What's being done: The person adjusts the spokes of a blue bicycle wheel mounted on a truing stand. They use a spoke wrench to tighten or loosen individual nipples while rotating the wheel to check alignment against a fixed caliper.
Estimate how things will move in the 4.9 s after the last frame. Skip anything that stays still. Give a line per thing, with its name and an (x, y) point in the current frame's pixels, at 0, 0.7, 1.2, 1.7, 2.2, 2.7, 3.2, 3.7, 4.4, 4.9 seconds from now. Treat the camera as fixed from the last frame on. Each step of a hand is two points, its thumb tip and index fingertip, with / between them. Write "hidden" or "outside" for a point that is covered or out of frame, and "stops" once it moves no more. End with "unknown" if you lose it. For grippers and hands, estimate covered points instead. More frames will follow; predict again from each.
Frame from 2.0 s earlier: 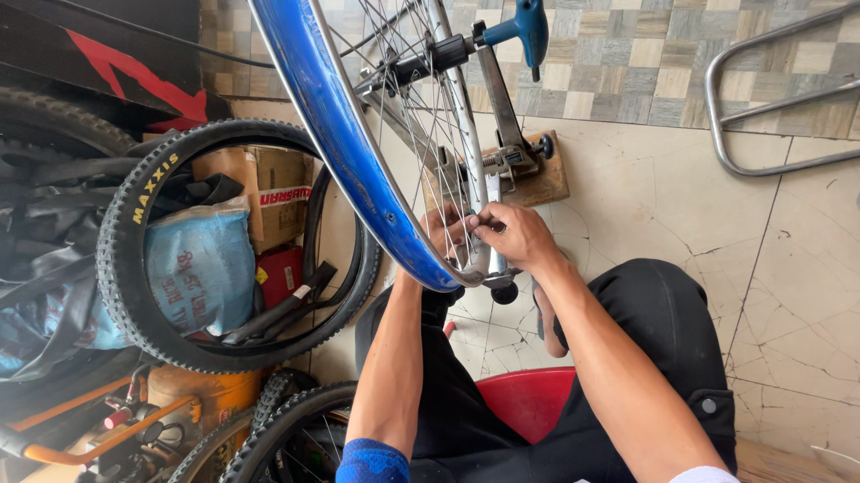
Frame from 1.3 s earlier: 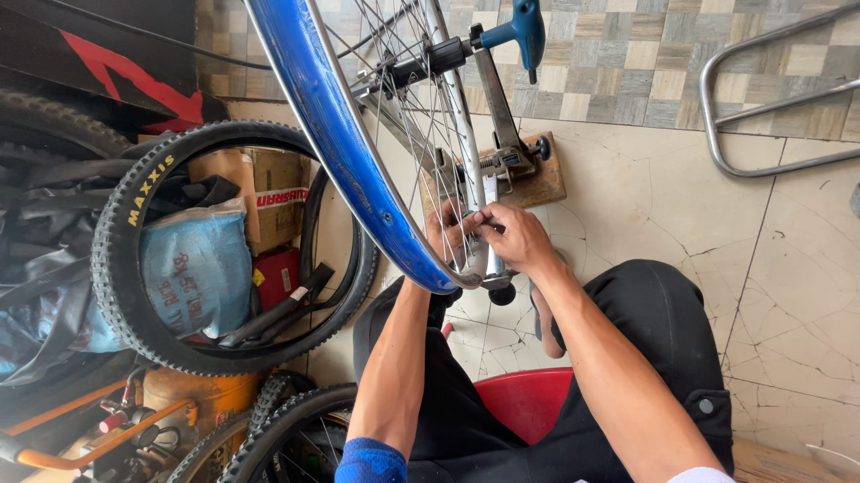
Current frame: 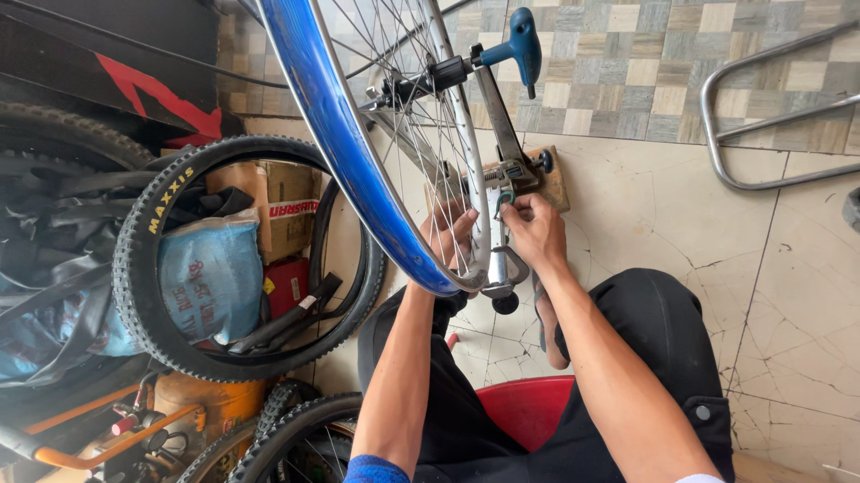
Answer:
blue-rimmed bicycle wheel: (390, 105) (385, 97) (411, 115) (434, 115) (426, 114) (420, 116) (411, 116) (411, 123) (413, 120) (407, 107)
small green spoke wrench: (504, 199) (510, 203) (522, 224) (530, 237) (528, 240) stops
left hand: (473, 211)/(459, 205) (455, 200)/(446, 193) (329, 106)/(319, 116) (384, 110)/(341, 119) (425, 207)/(389, 209) (438, 220)/(387, 212) (440, 235)/(402, 225) (436, 218)/(388, 212) (441, 235)/(405, 234) (467, 263)/(435, 253)
right hand: (505, 206)/(511, 209) (512, 209)/(519, 209) (521, 237)/(530, 231) (530, 249)/(538, 242) (527, 252)/(536, 245) stops

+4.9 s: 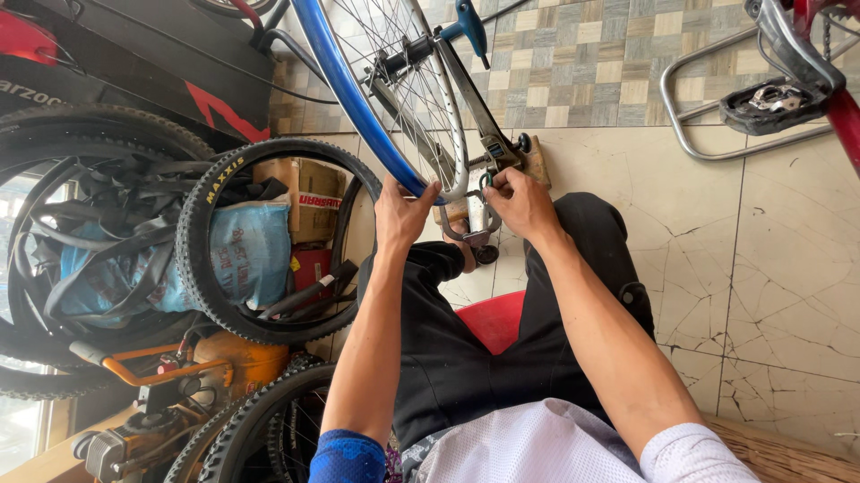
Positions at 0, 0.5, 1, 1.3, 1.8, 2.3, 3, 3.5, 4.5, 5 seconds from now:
left hand: (435, 183)/(414, 181) (414, 159)/(394, 157) (416, 161)/(395, 160) (394, 132)/(366, 132) (402, 141)/(374, 141) (387, 133)/(369, 137) (423, 168)/(399, 168) (436, 185)/(414, 182) (439, 187)/(419, 188) (394, 133)/(380, 139)

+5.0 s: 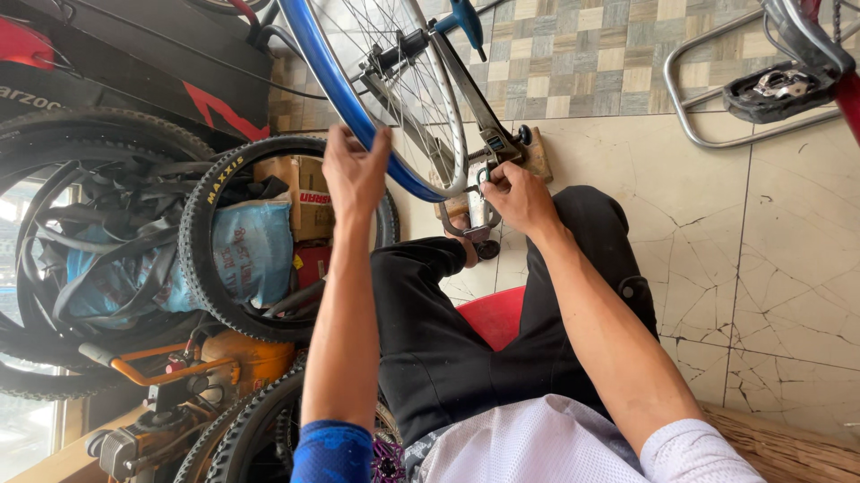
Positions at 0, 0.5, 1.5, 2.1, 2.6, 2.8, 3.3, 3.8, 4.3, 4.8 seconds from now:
blue-rimmed bicycle wheel: (380, 64) (368, 68) (406, 106) stops
small green spoke wrench: (482, 176) (479, 176) (461, 187) (455, 194) (453, 191) (454, 191) (461, 188) (471, 191) (462, 192) (470, 195)
left hand: (384, 132)/(370, 138) (346, 79)/(332, 96) (449, 188)/(449, 188) (447, 189)/(450, 184) (450, 191)/(454, 190) (462, 193)/(448, 205) (447, 184)/(453, 199) (463, 183)/(465, 185) (467, 193)/(456, 198) (467, 186)/(454, 192)
right hand: (483, 185)/(494, 183) (477, 184)/(488, 183) (459, 192)/(470, 191) (453, 196)/(458, 190) (451, 198)/(452, 190) (456, 194)/(456, 190) (460, 192)/(460, 194) (471, 193)/(478, 195) (462, 196)/(465, 192) (469, 196)/(467, 191)

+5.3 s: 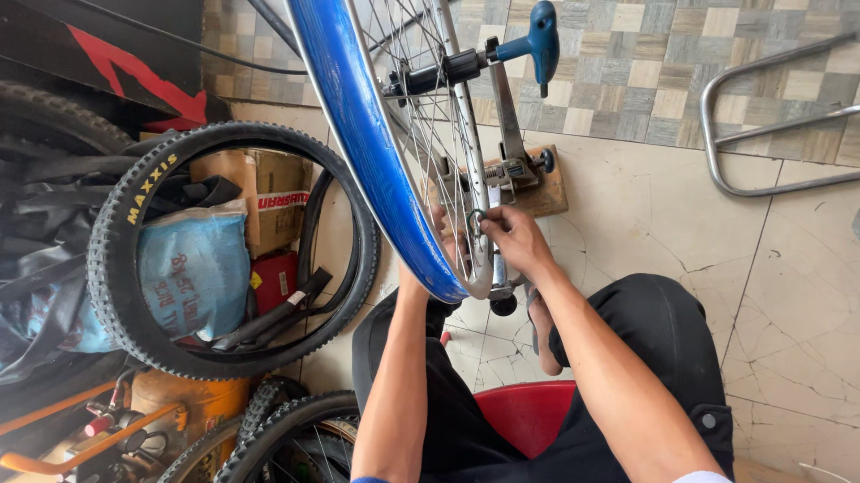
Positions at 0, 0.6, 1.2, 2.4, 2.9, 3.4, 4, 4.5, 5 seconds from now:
small green spoke wrench: (477, 220) (488, 209) (478, 228) (485, 233) (486, 209) (479, 225) (477, 233) (482, 235) (488, 234)
left hand: (446, 211)/(444, 218) (457, 216)/(436, 194) (468, 220)/(442, 192) (485, 227)/(473, 239) (463, 229)/(453, 240) (470, 217)/(463, 220) (472, 216)/(464, 215) (478, 229)/(468, 229) (486, 226)/(470, 233)
right hand: (482, 223)/(482, 218) (489, 218)/(494, 214) (478, 237)/(483, 232) (482, 241)/(478, 237) (487, 221)/(491, 216) (481, 233)/(486, 231) (478, 240)/(480, 238) stops

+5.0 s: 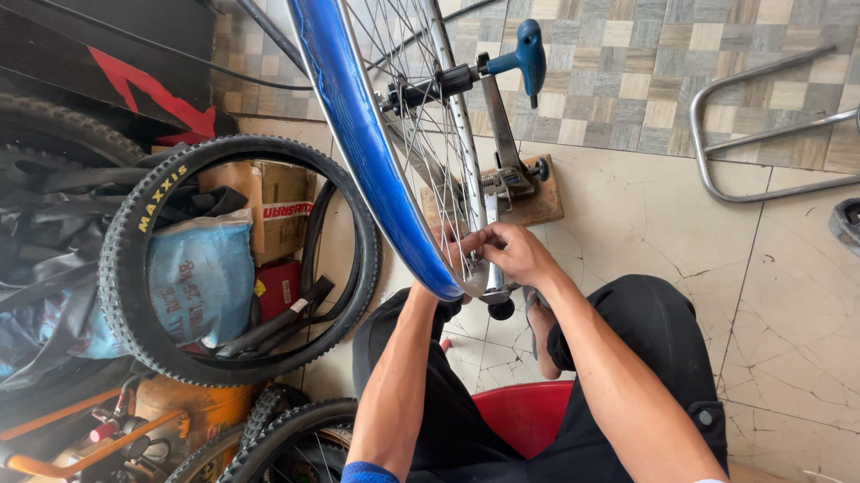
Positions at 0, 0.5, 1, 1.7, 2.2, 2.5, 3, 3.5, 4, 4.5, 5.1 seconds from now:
blue-rimmed bicycle wheel: (398, 109) (397, 107) (394, 108) (394, 108) (391, 101) (389, 98) (393, 103) (402, 107) (440, 108) (474, 95) (457, 98)
small green spoke wrench: (485, 241) (487, 214) (500, 201) (504, 202) (513, 199) (480, 230) (474, 234) (476, 233) (496, 220) (503, 215) (513, 207)
left hand: (484, 234)/(469, 241) (474, 209)/(461, 194) (476, 207)/(471, 197) (453, 202)/(452, 190) (450, 198)/(441, 189) (455, 214)/(449, 214) (462, 222)/(462, 219) (474, 229)/(462, 228) (463, 221)/(458, 216) (476, 225)/(465, 211) (472, 222)/(465, 211)
right hand: (479, 249)/(477, 244) (488, 223)/(488, 221) (503, 208)/(502, 205) (506, 210)/(504, 208) (514, 210)/(515, 209) (483, 239)/(489, 235) (470, 244)/(476, 236) (473, 243)/(473, 235) (484, 221)/(486, 218) (503, 215)/(507, 207) (514, 217)/(523, 214)

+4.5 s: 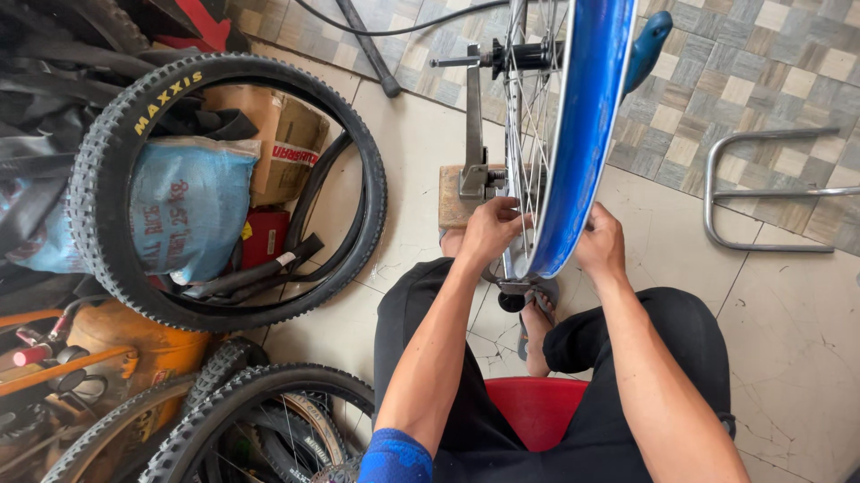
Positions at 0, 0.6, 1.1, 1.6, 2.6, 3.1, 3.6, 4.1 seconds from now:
blue-rimmed bicycle wheel: (564, 87) (544, 86) (492, 47) (496, 34) (524, 23) (542, 28) (572, 43) (618, 67)
small green spoke wrench: (564, 215) (582, 210) (616, 236) (609, 233) (626, 240) stops
left hand: (530, 219)/(516, 203) (525, 216)/(515, 203) (516, 201)/(500, 195) (521, 192)/(517, 191) (512, 209)/(504, 206) (509, 204)/(513, 213) (506, 184)/(513, 195) (524, 80)/(534, 110)
right hand: (564, 215)/(567, 208) (582, 220)/(589, 219) (617, 249)/(619, 245) (610, 246)/(610, 242) (621, 252)/(622, 246) stops

